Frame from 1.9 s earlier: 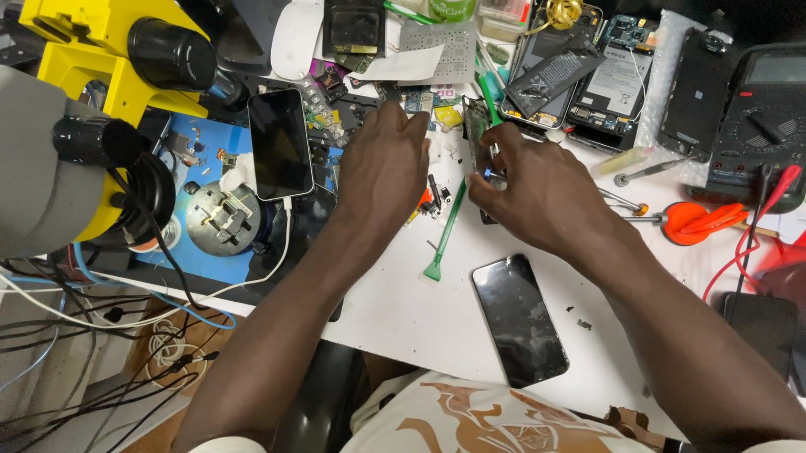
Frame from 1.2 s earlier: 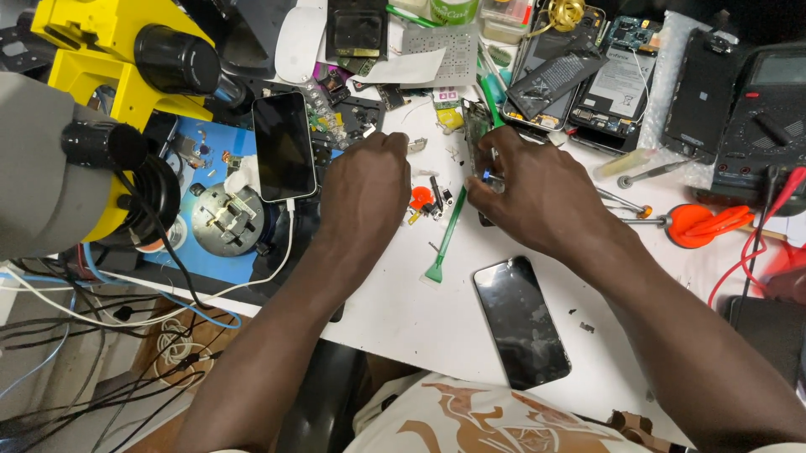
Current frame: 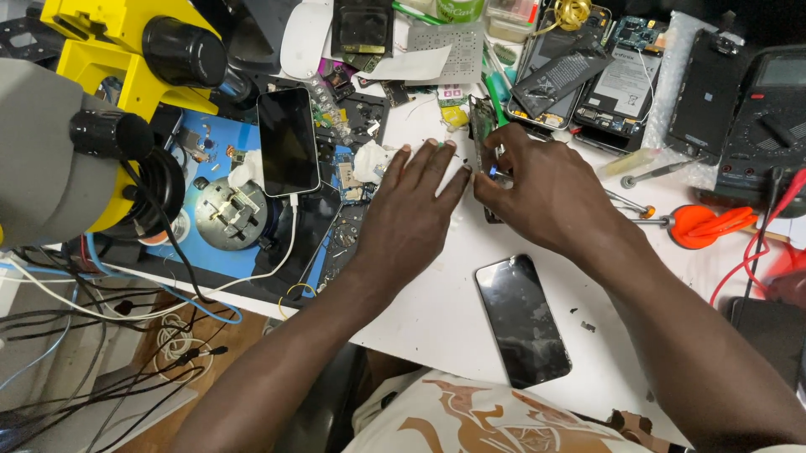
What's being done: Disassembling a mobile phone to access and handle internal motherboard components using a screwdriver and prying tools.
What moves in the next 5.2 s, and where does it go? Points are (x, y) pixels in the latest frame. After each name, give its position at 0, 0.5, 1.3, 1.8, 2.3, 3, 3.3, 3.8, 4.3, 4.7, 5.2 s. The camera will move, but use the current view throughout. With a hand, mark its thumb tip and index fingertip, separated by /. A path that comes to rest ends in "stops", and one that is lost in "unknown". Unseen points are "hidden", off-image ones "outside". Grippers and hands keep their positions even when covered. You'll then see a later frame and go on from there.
black phone with cracked screen: (521, 321) (521, 321) (521, 321) (521, 321) (521, 321) (521, 321) (521, 321) (628, 415) outside outside outside
silver-backed screen assembly with red mark: (482, 136) (484, 137) (459, 165) (456, 167) (457, 165) (460, 188) stops
blue-capped screwdriver: (494, 171) (492, 175) hidden hidden hidden (460, 264) (513, 332) (588, 387) (586, 402) (663, 383) (602, 339)
green plastic pry tool: (441, 182) (428, 147) (411, 180) stops
perforated metal stencil: (455, 53) (455, 53) (455, 53) (460, 52) (445, 38) (453, 35) (453, 58) (431, 83) stops
left hand: (445, 201)/(462, 168) (472, 205)/(453, 158) (424, 136)/(432, 124) (450, 90)/(453, 42) (410, 42)/(434, 18) (428, 65)/(450, 26) (443, 97)/(458, 50) (535, 402)/(566, 311) (545, 424)/(566, 321) (534, 345)/(565, 308) (508, 302)/(545, 289)
right hand: (472, 174)/(493, 149) (473, 174)/(493, 148) (438, 212)/(451, 179) (444, 207)/(462, 195) (442, 203)/(458, 194) (458, 266)/(453, 247) (514, 333)/(505, 317) (570, 393)/(583, 367) (583, 398)/(579, 379) (653, 374)/(643, 361) (610, 349)/(605, 333)

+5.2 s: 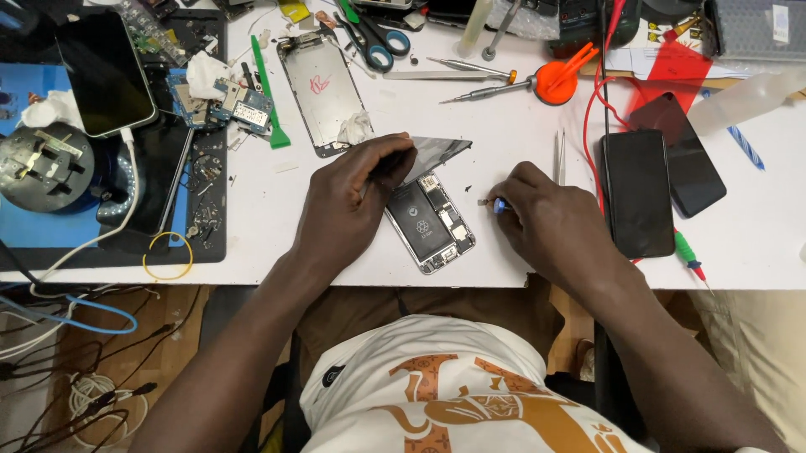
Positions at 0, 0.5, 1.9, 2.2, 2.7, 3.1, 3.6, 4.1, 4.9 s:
black phone with cracked screen: (426, 214) (396, 210) (414, 200) (409, 201) (382, 205) (398, 211) (449, 220) (447, 191) (442, 183)
blue-capped screwdriver: (497, 204) (469, 237) (501, 202) (503, 200) (454, 206) (513, 170) (506, 170) (522, 195) (464, 225)
left hand: (385, 176)/(411, 143) (377, 172)/(404, 138) (371, 169)/(404, 139) (374, 169)/(404, 140) (367, 170)/(400, 139) (359, 190)/(402, 141) (406, 253)/(424, 243) (427, 209)/(435, 203) (435, 196)/(438, 199)
right hand: (506, 211)/(499, 197) (476, 234)/(452, 212) (511, 200)/(499, 197) (497, 205)/(485, 200) (457, 207)/(439, 202) (470, 155)/(490, 95) (466, 156)/(450, 142) (477, 186)/(484, 163) (455, 214)/(451, 204)

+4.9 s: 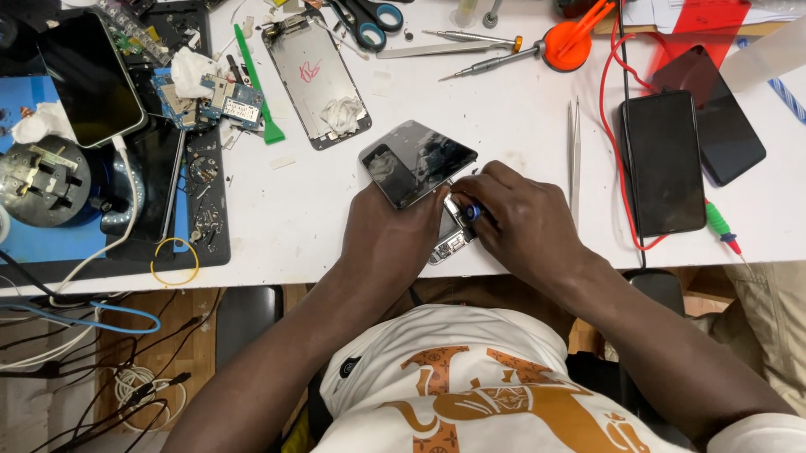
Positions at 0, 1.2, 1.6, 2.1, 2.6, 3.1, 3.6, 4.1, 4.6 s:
blue-capped screwdriver: (472, 211) (559, 150) (522, 107) (530, 161) (523, 164) (523, 165) (500, 181) stops
left hand: (439, 184)/(442, 186) (446, 190)/(435, 199) (441, 192)/(436, 201) (459, 188)/(448, 188) (450, 183)/(442, 169) (424, 199)/(414, 217) (434, 191)/(427, 202) (443, 185)/(430, 203) (441, 184)/(421, 204)
right hand: (462, 201)/(457, 190) (537, 151)/(600, 103) (527, 109)/(540, 84) (520, 165)/(554, 131) (511, 168)/(540, 134) (516, 171)/(550, 122) (499, 189)/(518, 146) (497, 191)/(515, 147) (492, 189)/(509, 146)

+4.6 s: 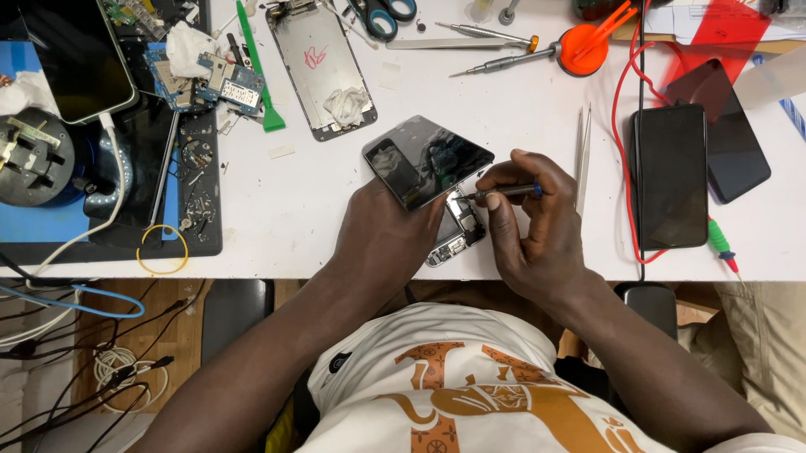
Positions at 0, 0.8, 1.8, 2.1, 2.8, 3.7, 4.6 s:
blue-capped screwdriver: (504, 193) (487, 191) (474, 194) (470, 195) (540, 164) (507, 183) (546, 141)
left hand: (446, 185)/(424, 206) (448, 182)/(426, 205) (446, 185)/(433, 198) (444, 188)/(434, 198) (433, 197)/(418, 214) (443, 189)/(425, 200) (444, 186)/(419, 206)
right hand: (498, 195)/(520, 152) (473, 196)/(486, 173) (459, 199)/(457, 197) (465, 203)/(464, 183) (513, 174)/(567, 124) (498, 191)/(534, 145) (529, 147)/(579, 109)

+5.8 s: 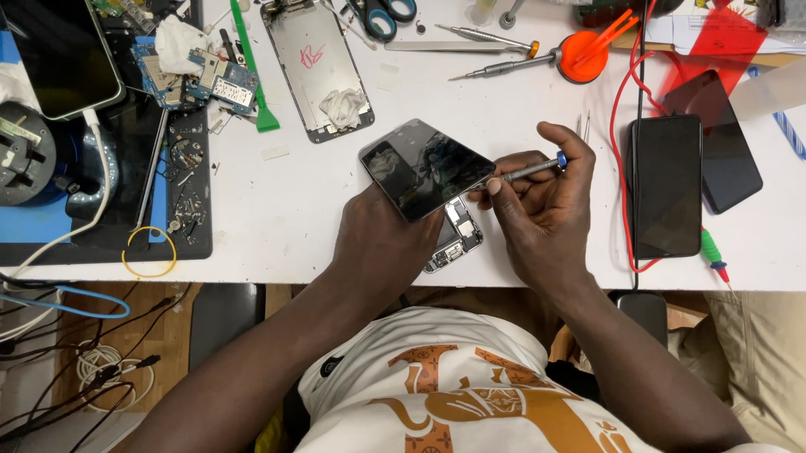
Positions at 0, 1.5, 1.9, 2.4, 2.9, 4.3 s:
blue-capped screwdriver: (519, 174) (490, 182) (498, 188) (497, 221) (519, 167) (483, 188)
left hand: (430, 200)/(423, 213) (437, 196)/(437, 194) (438, 197)/(435, 199) (437, 197)/(431, 204) (440, 186)/(423, 203) (441, 185)/(425, 204)
right hand: (493, 182)/(539, 134) (473, 199)/(491, 138) (479, 206)/(522, 133) (475, 220)/(470, 206) (489, 185)/(523, 136) (477, 194)/(486, 159)

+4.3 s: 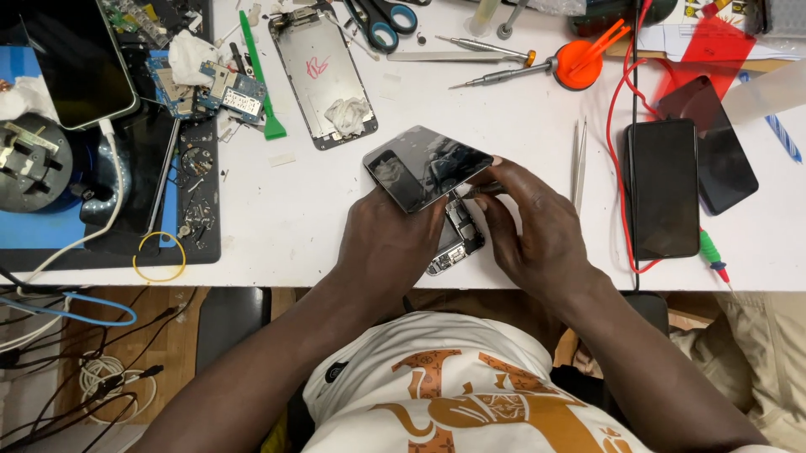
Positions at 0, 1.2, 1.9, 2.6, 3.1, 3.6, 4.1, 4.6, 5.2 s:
black phone with cracked screen: (432, 194) (432, 193) (430, 194) (436, 198) (434, 199) (442, 203) (444, 239) (438, 242) (451, 270)
blue-capped screwdriver: (485, 189) (480, 187) hidden hidden (512, 148) stops
left hand: (444, 189)/(428, 207) (445, 188)/(431, 198) (443, 185)/(426, 201) (452, 195)/(430, 214) (443, 204)/(424, 221) (461, 250)/(465, 231) (453, 333)/(463, 308) (433, 310)/(444, 327) (431, 307)/(459, 324)
right hand: (479, 196)/(487, 161) (473, 199)/(472, 184) (466, 202)/(458, 190) (488, 205)/(483, 213) (515, 205)/(524, 155) (494, 203)/(479, 181) (503, 294)/(492, 263) (491, 304)/(483, 280) (513, 321)/(511, 299)

